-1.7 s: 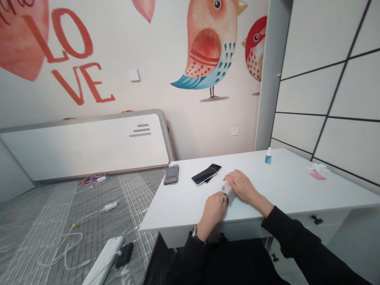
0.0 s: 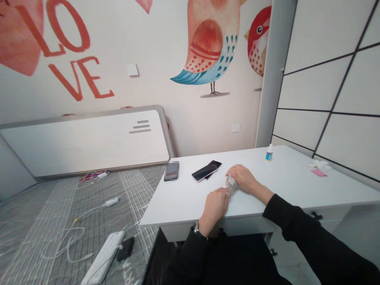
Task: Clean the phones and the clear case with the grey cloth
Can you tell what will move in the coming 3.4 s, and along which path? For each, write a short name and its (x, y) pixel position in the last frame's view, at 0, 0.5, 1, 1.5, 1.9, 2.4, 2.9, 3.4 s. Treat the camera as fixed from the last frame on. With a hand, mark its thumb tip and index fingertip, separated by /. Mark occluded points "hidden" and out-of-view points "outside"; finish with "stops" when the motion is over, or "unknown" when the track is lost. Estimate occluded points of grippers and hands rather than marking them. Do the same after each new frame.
grey cloth: (232, 182) (228, 181) (233, 175) (238, 175) (216, 184) (211, 175) (227, 183) (213, 194)
clear phone case: (228, 188) (224, 188) (215, 174) (227, 181) (216, 186) (218, 184) (220, 190) (230, 184)
left hand: (232, 197)/(228, 195) (221, 184)/(226, 192) (214, 177)/(214, 174) (225, 184)/(231, 183) (221, 184)/(223, 189) (220, 187)/(225, 187) (222, 189)/(223, 194) (220, 196)/(224, 193)
right hand: (228, 174)/(224, 181) (230, 165)/(223, 175) (231, 167)/(227, 167) (241, 161)/(225, 159) (212, 180)/(206, 167) (214, 169)/(217, 176) (220, 182)/(215, 184) (212, 199)/(207, 187)

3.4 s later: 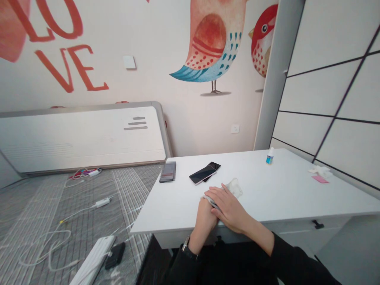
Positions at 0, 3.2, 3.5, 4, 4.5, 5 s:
grey cloth: (212, 202) hidden (247, 196) (228, 214) (204, 237) (205, 213)
clear phone case: (230, 191) (247, 225) (238, 205) (216, 204) (207, 201) (207, 200)
left hand: (220, 203)/(224, 200) (257, 238)/(248, 194) (234, 220)/(237, 194) (214, 201)/(208, 178) (195, 191)/(200, 179) (202, 193)/(209, 181)

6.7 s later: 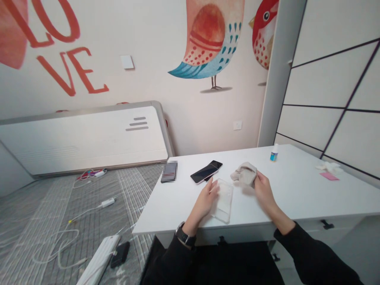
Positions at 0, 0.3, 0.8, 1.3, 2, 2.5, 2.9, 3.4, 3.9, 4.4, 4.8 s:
grey cloth: (245, 175) (249, 177) (222, 199) (215, 209) (223, 194) (223, 193) (218, 207) (219, 203) (228, 192) (227, 192) (230, 187)
left hand: (220, 186)/(215, 177) (220, 201)/(209, 184) (223, 217)/(207, 185) (222, 219)/(203, 185) (221, 218)/(205, 187) (222, 217)/(205, 188) (220, 218)/(207, 190) (219, 217)/(207, 189) (222, 218)/(208, 189) (223, 217)/(209, 188) (224, 215)/(207, 187)
right hand: (250, 170)/(243, 171) (254, 171)/(246, 171) (220, 211)/(214, 203) (212, 232)/(209, 207) (218, 214)/(214, 204) (220, 209)/(217, 200) (220, 218)/(217, 208) (218, 214)/(214, 203) (221, 208)/(219, 198) (224, 212)/(221, 203) (224, 207)/(220, 197)

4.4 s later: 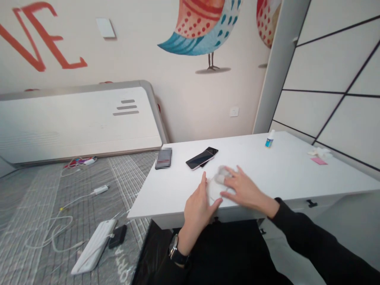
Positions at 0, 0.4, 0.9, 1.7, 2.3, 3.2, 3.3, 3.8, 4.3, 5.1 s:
grey cloth: (223, 175) (226, 171) (222, 174) (217, 194) (213, 190) (216, 171) (227, 161) (235, 164) (237, 163) (218, 171)
clear phone case: (216, 186) (218, 182) (217, 184) (221, 185) (218, 184) (213, 182) (216, 180) (216, 178) (216, 178) hidden
white phone with black screen: (200, 159) (200, 159) (200, 159) (200, 159) (200, 159) (200, 159) (200, 159) (203, 157) (202, 162) (211, 185)
left hand: (218, 198)/(204, 172) (219, 197)/(202, 171) (218, 197)/(203, 172) (220, 197)/(206, 173) (216, 194)/(203, 170) (217, 192)/(204, 171) (215, 189)/(201, 169) (203, 166)/(197, 156) (199, 170)/(194, 154) (211, 194)/(199, 172)
right hand: (219, 194)/(216, 185) (219, 189)/(215, 180) (217, 194)/(213, 186) (220, 204)/(212, 191) (217, 191)/(212, 182) (218, 172)/(213, 168) (228, 160)/(222, 158) (238, 160)/(232, 161) (240, 160)/(234, 160) (222, 176)/(214, 172)

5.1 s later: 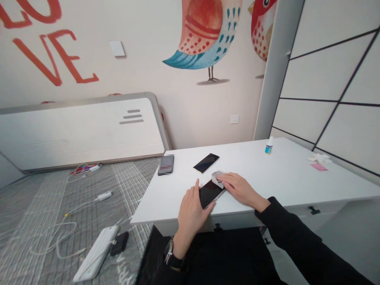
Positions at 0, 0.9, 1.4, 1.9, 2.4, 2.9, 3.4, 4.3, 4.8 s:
grey cloth: (218, 178) (217, 177) (209, 186) (206, 192) (222, 183) (224, 188) (209, 197) (217, 181) (215, 177)
white phone with black screen: (211, 192) (210, 191) (213, 188) (215, 185) (211, 188) (211, 189) (216, 184) (210, 189) (210, 188)
left hand: (211, 201)/(199, 179) (213, 204)/(203, 190) (214, 203)/(204, 194) (213, 202)/(203, 196) (214, 203)/(204, 190) stops
right hand: (222, 183)/(214, 178) (215, 190)/(211, 182) (210, 203)/(205, 189) (203, 213)/(200, 189) (221, 194)/(218, 180) (226, 203)/(219, 187) (213, 226)/(204, 200) (217, 190)/(213, 179) (214, 186)/(210, 177)

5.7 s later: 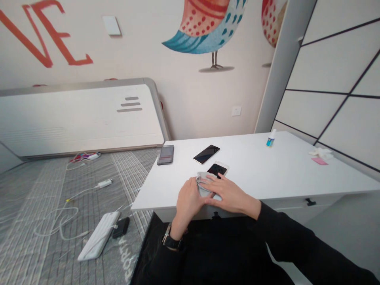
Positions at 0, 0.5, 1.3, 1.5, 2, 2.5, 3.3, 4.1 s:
grey cloth: (205, 184) (216, 171) (207, 182) (214, 171) (207, 180) (215, 171) (215, 170) (224, 162)
left hand: (210, 190)/(201, 183) (212, 190)/(201, 180) (211, 190)/(202, 182) (211, 190)/(202, 181) (211, 190)/(202, 183) (212, 191)/(202, 183) (211, 190)/(202, 182) (202, 192)/(201, 174)
right hand: (206, 195)/(200, 180) (213, 186)/(209, 172) (208, 193)/(204, 176) (209, 187)/(206, 172) (204, 191)/(201, 176) (210, 185)/(208, 172) (210, 188)/(209, 174) (224, 166)/(221, 172)

